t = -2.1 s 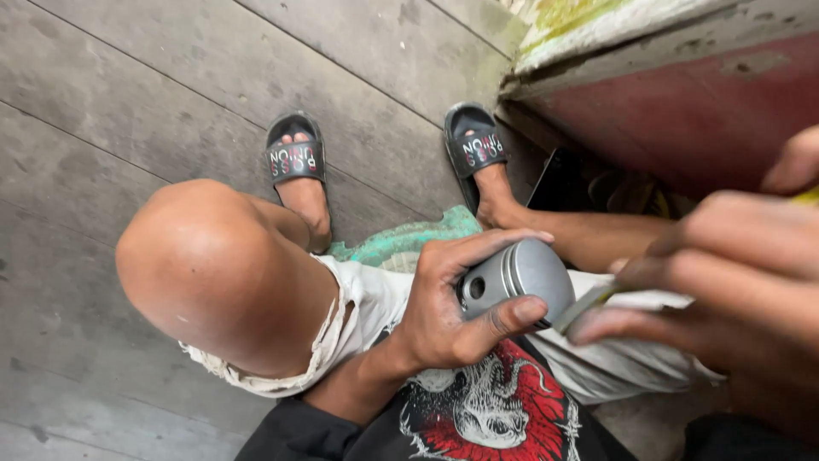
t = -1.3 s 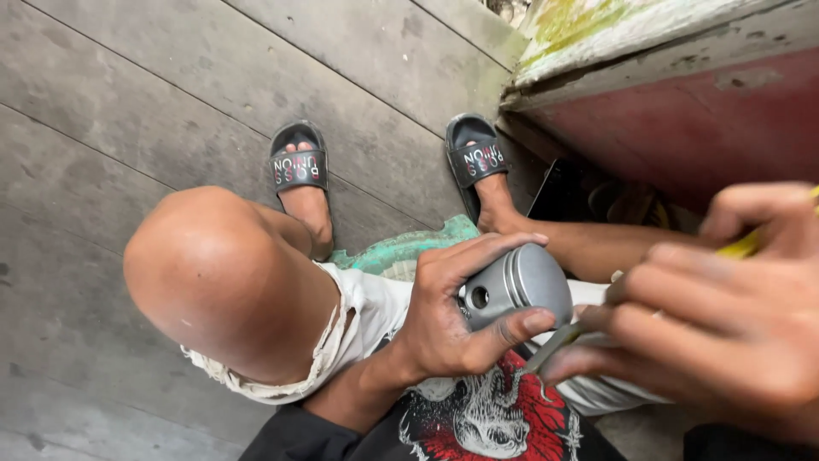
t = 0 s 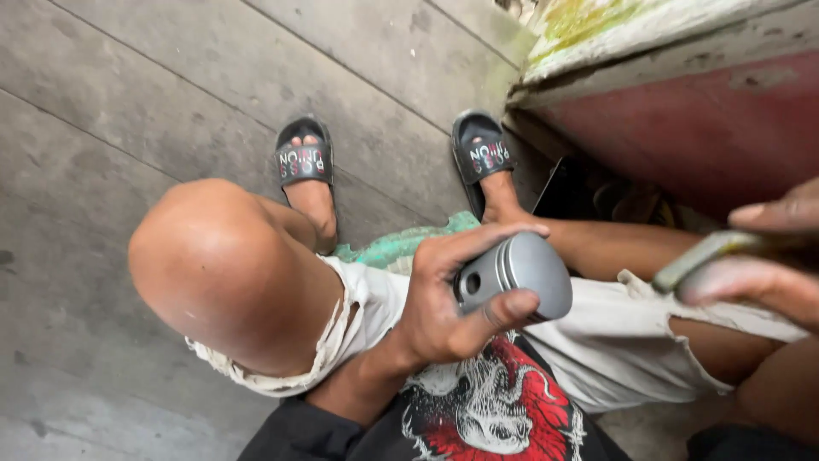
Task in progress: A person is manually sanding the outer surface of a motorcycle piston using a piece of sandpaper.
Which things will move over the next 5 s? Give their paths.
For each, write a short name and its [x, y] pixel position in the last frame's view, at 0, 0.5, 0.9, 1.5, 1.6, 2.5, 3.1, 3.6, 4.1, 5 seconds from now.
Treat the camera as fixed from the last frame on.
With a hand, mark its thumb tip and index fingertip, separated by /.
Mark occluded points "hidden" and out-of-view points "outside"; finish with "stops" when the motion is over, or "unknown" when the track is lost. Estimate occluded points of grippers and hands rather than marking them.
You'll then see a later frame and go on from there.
gray metal motorcycle piston: [514, 277] [525, 298] [527, 307] [521, 324] [518, 318] [520, 323] [491, 298] [492, 244] [493, 249] [509, 271]
yellow stick wrapped with sandpaper: [710, 250] [595, 216] [592, 227] [562, 245] [558, 245] [557, 230] [614, 147] [632, 163] [624, 204] [591, 255]
left hand: [531, 304]/[542, 239] [513, 309]/[557, 272] [513, 315]/[560, 281] [527, 412]/[549, 284] [532, 406]/[547, 277] [566, 339]/[544, 257] [556, 352]/[487, 238] [466, 272]/[491, 182] [519, 295]/[496, 195] [540, 305]/[516, 205]
right hand: [750, 214]/[723, 236] [597, 325]/[604, 157] [579, 368]/[591, 154] [553, 383]/[543, 182] [547, 377]/[542, 181] [526, 309]/[528, 170] [571, 187]/[569, 169] [593, 199]/[598, 201] [625, 210]/[605, 214] [575, 295]/[610, 263]

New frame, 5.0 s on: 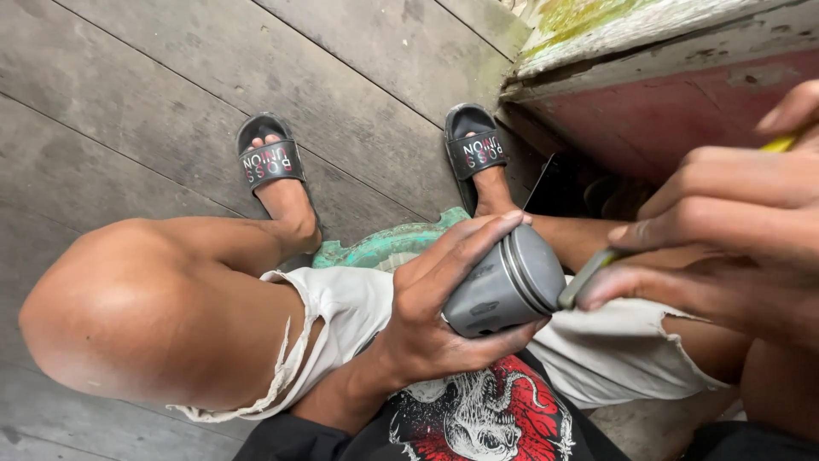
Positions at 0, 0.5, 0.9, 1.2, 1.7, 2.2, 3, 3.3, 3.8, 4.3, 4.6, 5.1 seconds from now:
yellow stick wrapped with sandpaper: [592, 270] [590, 287] [592, 277] [596, 287] [565, 327] [557, 333] [588, 294] [555, 332] [589, 285] [581, 286] [553, 328] [589, 287]
left hand: [537, 319]/[515, 216] [539, 315]/[522, 216] [538, 312]/[520, 219] [541, 322]/[524, 227] stops
right hand: [574, 312]/[612, 280] [562, 334]/[609, 293] [582, 313]/[632, 262] [582, 323]/[620, 288] [559, 344]/[606, 292] [570, 321]/[606, 289] [566, 335]/[604, 291] [561, 343]/[605, 301] [577, 324]/[619, 274] [559, 327]/[607, 279] [558, 334]/[598, 294] [579, 319]/[624, 278]

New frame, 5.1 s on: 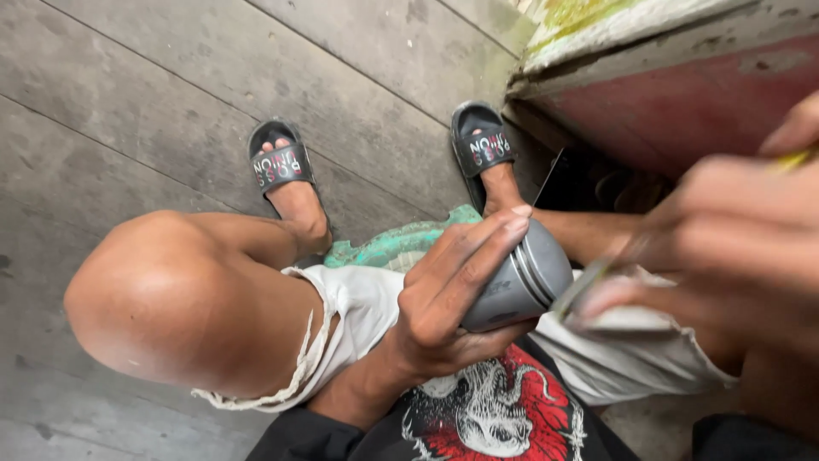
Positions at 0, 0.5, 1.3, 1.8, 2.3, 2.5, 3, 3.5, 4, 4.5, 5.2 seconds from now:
yellow stick wrapped with sandpaper: [587, 280] [590, 276] [566, 326] [599, 272] [565, 330] [582, 302] [563, 319] [574, 315] [586, 296] [603, 274] [591, 290]
left hand: [540, 302]/[523, 226] [542, 307]/[517, 224] [545, 314]/[518, 219] [541, 333]/[518, 221] [541, 333]/[519, 220] [540, 335]/[522, 219] [541, 329]/[523, 213] [545, 333]/[527, 214] [548, 329]/[531, 213] [552, 336]/[537, 214] [551, 331]/[538, 214]
right hand: [579, 313]/[622, 271] [566, 326]/[608, 278] [581, 337]/[606, 287] [600, 332]/[621, 268] [564, 353]/[600, 302] [580, 334]/[603, 294] [574, 338]/[608, 287] [578, 332]/[617, 278] [587, 329]/[624, 276] stops

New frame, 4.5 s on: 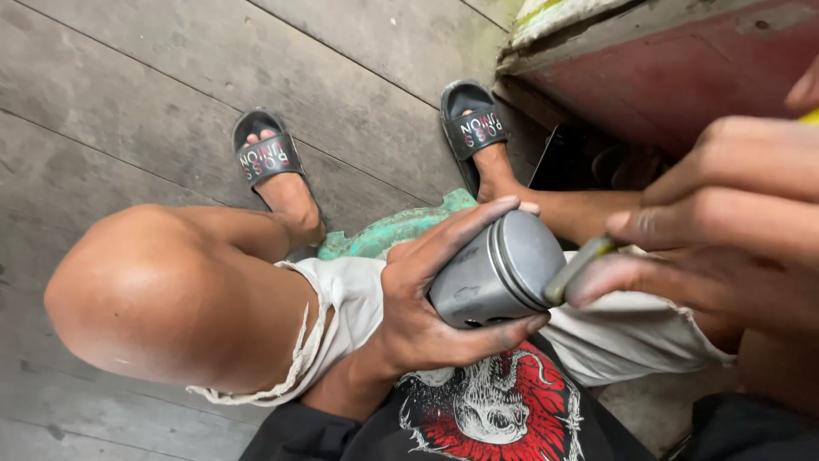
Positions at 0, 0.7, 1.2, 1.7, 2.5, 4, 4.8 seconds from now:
gray metal motorcycle piston: [499, 271] [500, 273] [497, 271] [497, 270] [510, 274] [522, 276] [524, 276]
yellow stick wrapped with sandpaper: [584, 262] [573, 279] [577, 273] [576, 268] [552, 312] [566, 290] [564, 296]
left hand: [536, 328]/[514, 204] [535, 322]/[515, 205] [531, 314]/[502, 205] [529, 308]/[500, 206] [536, 297]/[509, 221] [536, 295]/[522, 240] [540, 294]/[521, 241]
right hand: [570, 320]/[608, 267] [572, 320]/[607, 262] [566, 327]/[604, 270] [559, 313]/[590, 259] [555, 324]/[588, 265] [554, 337]/[591, 281] [557, 326]/[598, 262]

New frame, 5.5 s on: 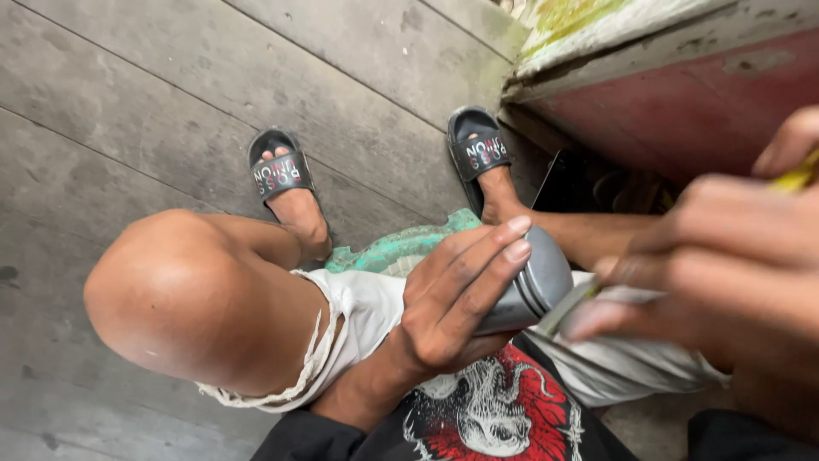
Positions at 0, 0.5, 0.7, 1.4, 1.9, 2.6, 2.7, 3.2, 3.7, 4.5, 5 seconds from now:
gray metal motorcycle piston: [530, 284] [527, 285] [525, 287] [518, 287] [512, 289] [509, 287] [508, 286] [507, 291] [512, 291] [504, 300] [508, 297]
yellow stick wrapped with sandpaper: [576, 300] [582, 301] [588, 296] [564, 329] [546, 345] [560, 329] [593, 291] [561, 343] [570, 337] [563, 352] [564, 344]
left hand: [544, 303]/[523, 247] [544, 305]/[519, 244] [546, 305]/[518, 241] [543, 309]/[512, 233] [542, 318]/[511, 226] [541, 332]/[513, 224] [543, 331]/[515, 222] [538, 343]/[520, 223] [528, 349]/[529, 230] [486, 332]/[541, 257] [483, 303]/[550, 267]
right hand: [567, 344]/[596, 290] [575, 343]/[613, 290] [585, 342]/[615, 281] [571, 349]/[607, 296] [559, 355]/[586, 309] [573, 358]/[602, 304] [582, 341]/[619, 281] [568, 354]/[606, 314] [581, 362]/[608, 310] [585, 378]/[607, 324] [577, 372]/[598, 316]

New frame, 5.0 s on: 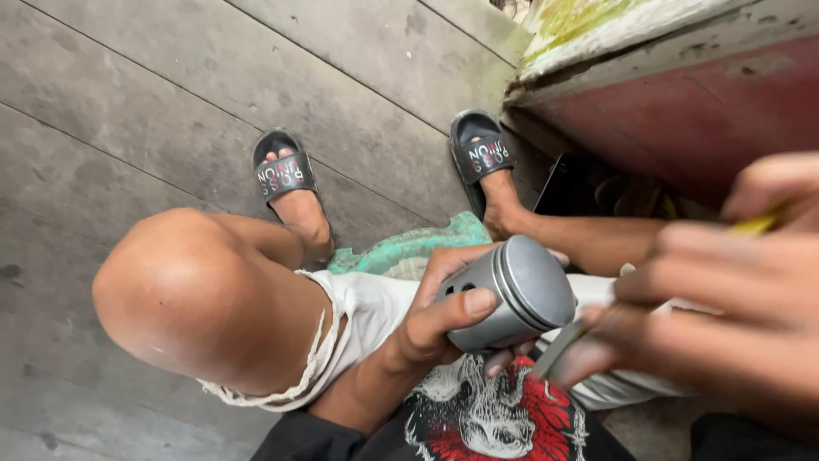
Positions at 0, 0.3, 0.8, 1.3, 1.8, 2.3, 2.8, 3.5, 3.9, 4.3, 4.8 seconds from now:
yellow stick wrapped with sandpaper: [566, 341] [599, 297] [564, 342] [575, 323] [596, 287] [555, 343] [573, 324] [591, 290] [582, 310] [585, 315] [587, 300]
left hand: [485, 299]/[552, 263] [486, 305]/[552, 255] [485, 316]/[546, 254] [494, 322]/[545, 250] [502, 325]/[544, 246] [507, 328]/[539, 241] [513, 334]/[536, 241] stops
right hand: [579, 369]/[600, 313] [619, 347]/[635, 278] [582, 364]/[620, 315] [583, 373]/[606, 316] [588, 338]/[629, 283] [567, 355]/[608, 326] [560, 350]/[604, 303] [581, 344]/[608, 300] [567, 364]/[615, 317] [576, 356]/[619, 304] [582, 349]/[616, 298]

